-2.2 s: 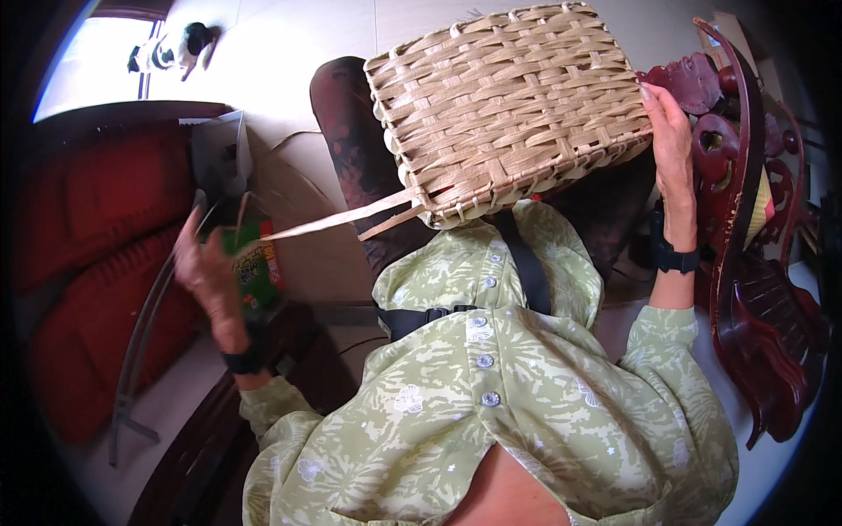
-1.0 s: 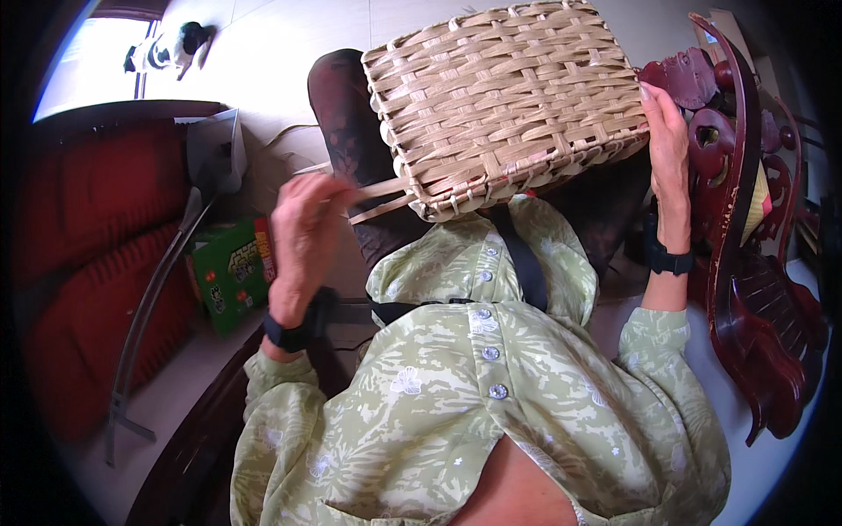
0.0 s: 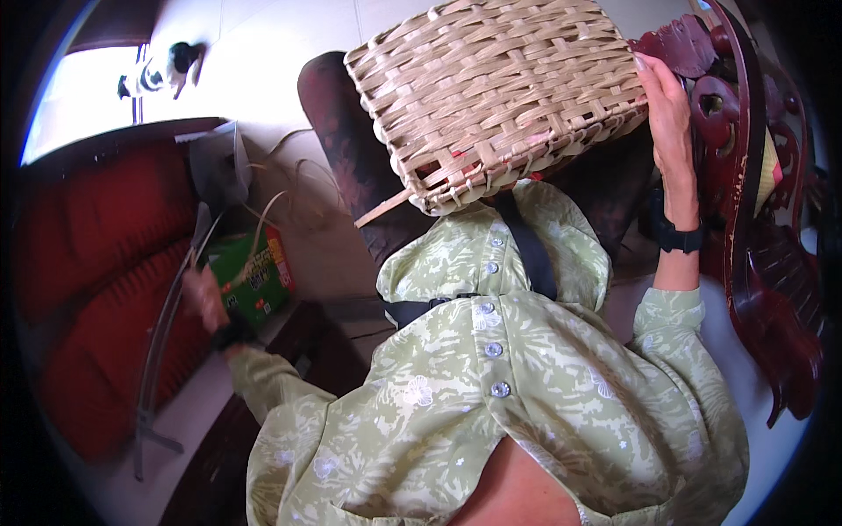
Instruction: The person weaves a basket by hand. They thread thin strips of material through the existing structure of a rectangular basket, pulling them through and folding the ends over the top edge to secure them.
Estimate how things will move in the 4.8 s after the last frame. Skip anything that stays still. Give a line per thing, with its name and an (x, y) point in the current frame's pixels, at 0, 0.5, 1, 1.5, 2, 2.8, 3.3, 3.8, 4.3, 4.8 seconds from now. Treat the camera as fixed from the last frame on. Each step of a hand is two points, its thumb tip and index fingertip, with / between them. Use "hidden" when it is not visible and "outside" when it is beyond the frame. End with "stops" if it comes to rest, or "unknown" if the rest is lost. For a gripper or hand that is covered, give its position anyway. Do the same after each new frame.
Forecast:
rectangular woven basket: (495, 97) (500, 96) (500, 97) (498, 97) (507, 76) (517, 74) (517, 7) (523, 63) (495, 83) (467, 119)
long flat beige weaving strip: (263, 226) (400, 198) (403, 188) (406, 190) (407, 204) (417, 186) (564, 204) (579, 246) (546, 269) (545, 286)
left hand: (199, 256)/(198, 266) (405, 192)/(407, 199) (400, 197)/(395, 204) (398, 201)/(393, 206) (408, 233)/(400, 240) (442, 3)/(439, 20) outside (407, 56)/(420, 66) (383, 114)/(397, 124) (372, 163)/(383, 169)
right hand: (641, 62)/(628, 56) (646, 62)/(633, 56) (645, 63)/(634, 57) (669, 67)/(673, 54) (420, 198)/(397, 217) (414, 187)/(408, 225) (583, 116)/(572, 143) (625, 178)/(605, 205) (591, 230)/(573, 255) (576, 287)/(577, 293)

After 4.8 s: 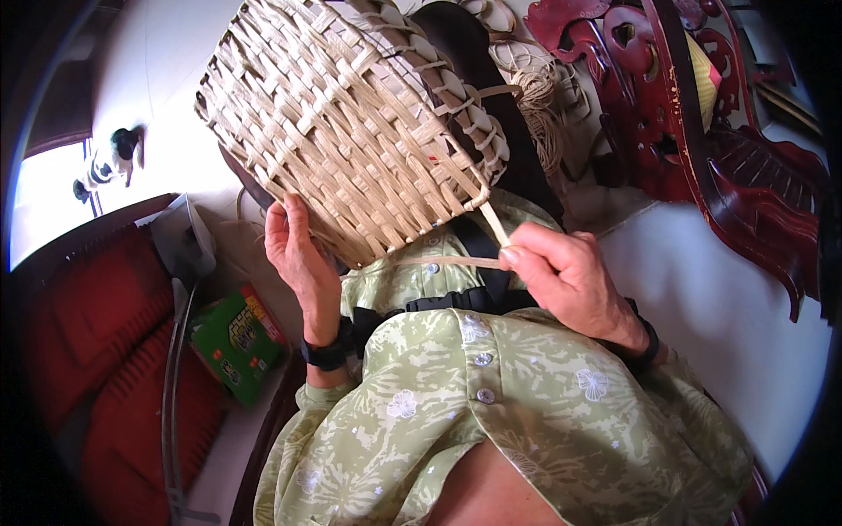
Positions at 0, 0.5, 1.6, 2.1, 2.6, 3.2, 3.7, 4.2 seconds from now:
rectangular woven basket: (353, 129) (342, 91) (343, 82) (354, 88) (355, 82) (361, 78) (359, 63) (364, 60)
long flat beige weaving strip: (480, 262) (478, 249) (512, 181) (462, 217) (448, 199) (460, 179) (461, 181) (459, 192)
left hand: (291, 199)/(304, 201) (447, 226)/(476, 191) (475, 200)/(471, 184) (439, 167)/(446, 153) (441, 156)/(458, 144) (449, 145)/(447, 140) (449, 161)/(451, 146) (463, 182)/(460, 165)
right hand: (513, 252)/(518, 258) (495, 256)/(507, 258) (538, 175)/(520, 206) (493, 144)/(478, 141) (473, 153)/(460, 150) (472, 157)/(458, 160) (468, 163)/(450, 158) (477, 161)/(460, 163)

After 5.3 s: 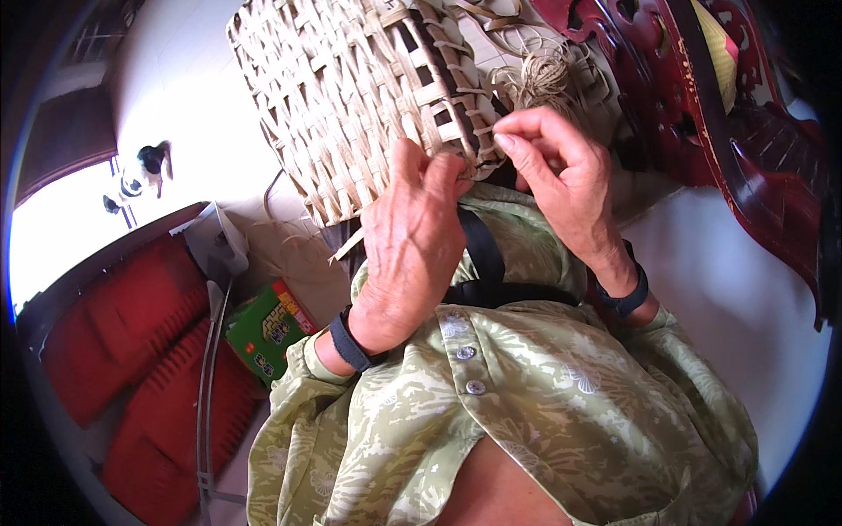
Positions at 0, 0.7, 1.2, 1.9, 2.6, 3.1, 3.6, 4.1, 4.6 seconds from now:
rectangular woven basket: (363, 89) (366, 85) (368, 97) (357, 117) (363, 124) stops
long flat beige weaving strip: (347, 246) (474, 167) (479, 189) (559, 263) (599, 217) (428, 204) (648, 182) (436, 179) (510, 209)
left hand: (454, 187)/(457, 170) (459, 172)/(455, 158) (426, 203)/(443, 176) (509, 262)/(515, 246) (510, 327)/(510, 322) (514, 333)/(520, 329) (512, 332)/(517, 327) (507, 320)/(509, 313) (513, 325)/(515, 316)
right hand: (502, 144)/(500, 129) (471, 179)/(490, 170) (485, 210)/(496, 198) (589, 409)/(602, 353) (681, 207)/(660, 214) (506, 211)/(531, 182) (809, 216)/(801, 217) (532, 173)/(543, 172) (706, 142)/(714, 136)

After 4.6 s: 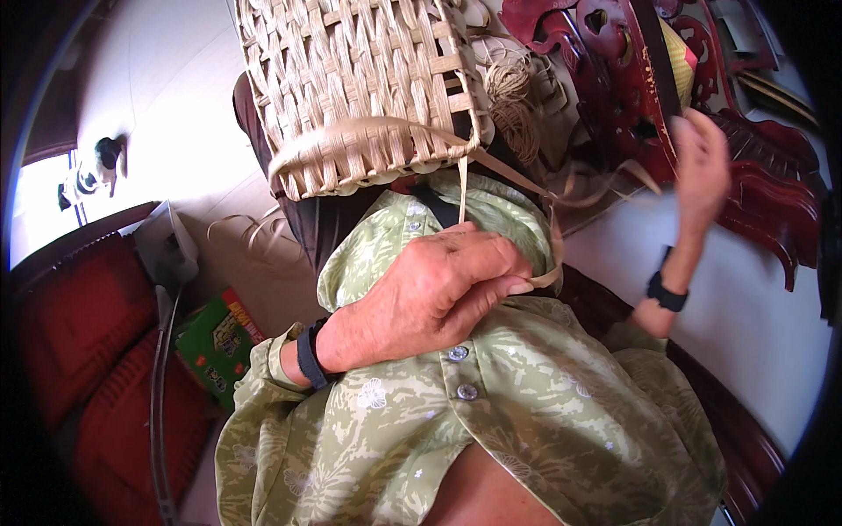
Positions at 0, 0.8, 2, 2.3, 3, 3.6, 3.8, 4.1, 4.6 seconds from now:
long flat beige weaving strip: (507, 171) (421, 165) (474, 178) (619, 155) (622, 143) (486, 157) (621, 144) (518, 165) (492, 163)
left hand: (516, 289)/(517, 279) (513, 284)/(515, 278) (497, 274)/(498, 267) (502, 280)/(501, 273) (494, 275)/(489, 268) (492, 274)/(490, 267) (499, 283)/(498, 277) (510, 291)/(507, 283) (510, 290)/(507, 280)
right hand: (668, 128)/(674, 124) (501, 158)/(511, 137) (520, 209)/(531, 213) (815, 210)/(810, 188) unknown

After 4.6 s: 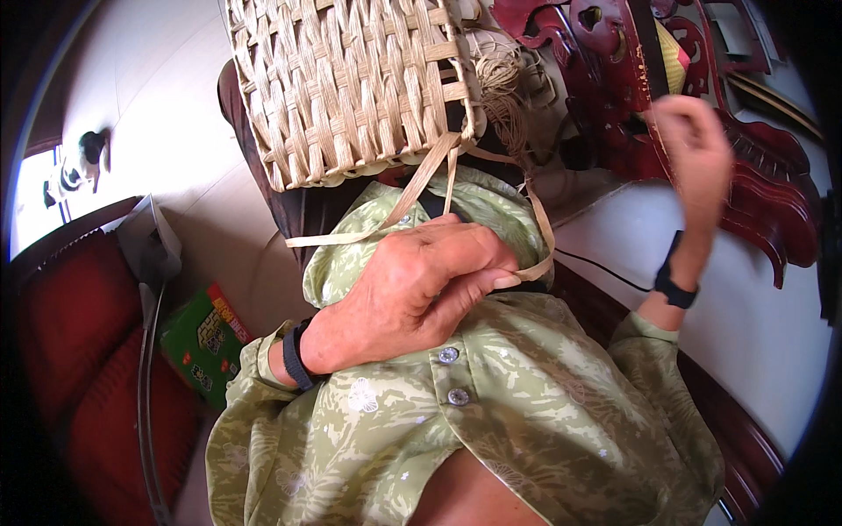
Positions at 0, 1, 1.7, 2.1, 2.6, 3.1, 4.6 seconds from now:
long flat beige weaving strip: (489, 155) (435, 152) (437, 153) (601, 155) (449, 169) (577, 173) (501, 140)
left hand: (504, 282)/(501, 272) (492, 275)/(490, 267) (503, 283)/(501, 271) (498, 279)/(495, 271) (505, 276)/(502, 265) (544, 286)/(540, 277) (447, 137)/(443, 127)
right hand: (648, 115)/(650, 108) (478, 161)/(495, 153) (505, 168)/(531, 161) (792, 213)/(787, 213) (453, 163)/(489, 158) (653, 187)/(656, 198) (491, 107)/(472, 131)

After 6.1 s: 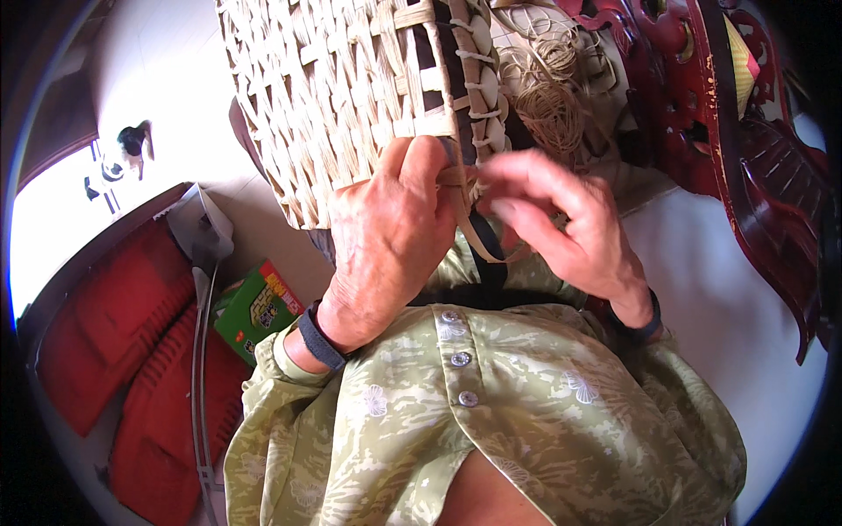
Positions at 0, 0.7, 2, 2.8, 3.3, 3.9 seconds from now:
rectangular woven basket: (362, 92) (341, 113) (336, 81) (361, 86) (364, 58) (385, 42)
long flat beige weaving strip: (471, 230) (446, 207) (458, 187) (485, 181) (492, 118) (490, 98)
left hand: (447, 183)/(440, 169) (426, 215)/(436, 169) (440, 150)/(426, 139) (478, 192)/(450, 185) (439, 129)/(438, 107) (440, 46)/(459, 31)
right hand: (496, 217)/(492, 189) (463, 221)/(485, 247) (452, 124)/(462, 148) (517, 135)/(505, 151) (551, 63)/(516, 63) (499, 50)/(486, 54)

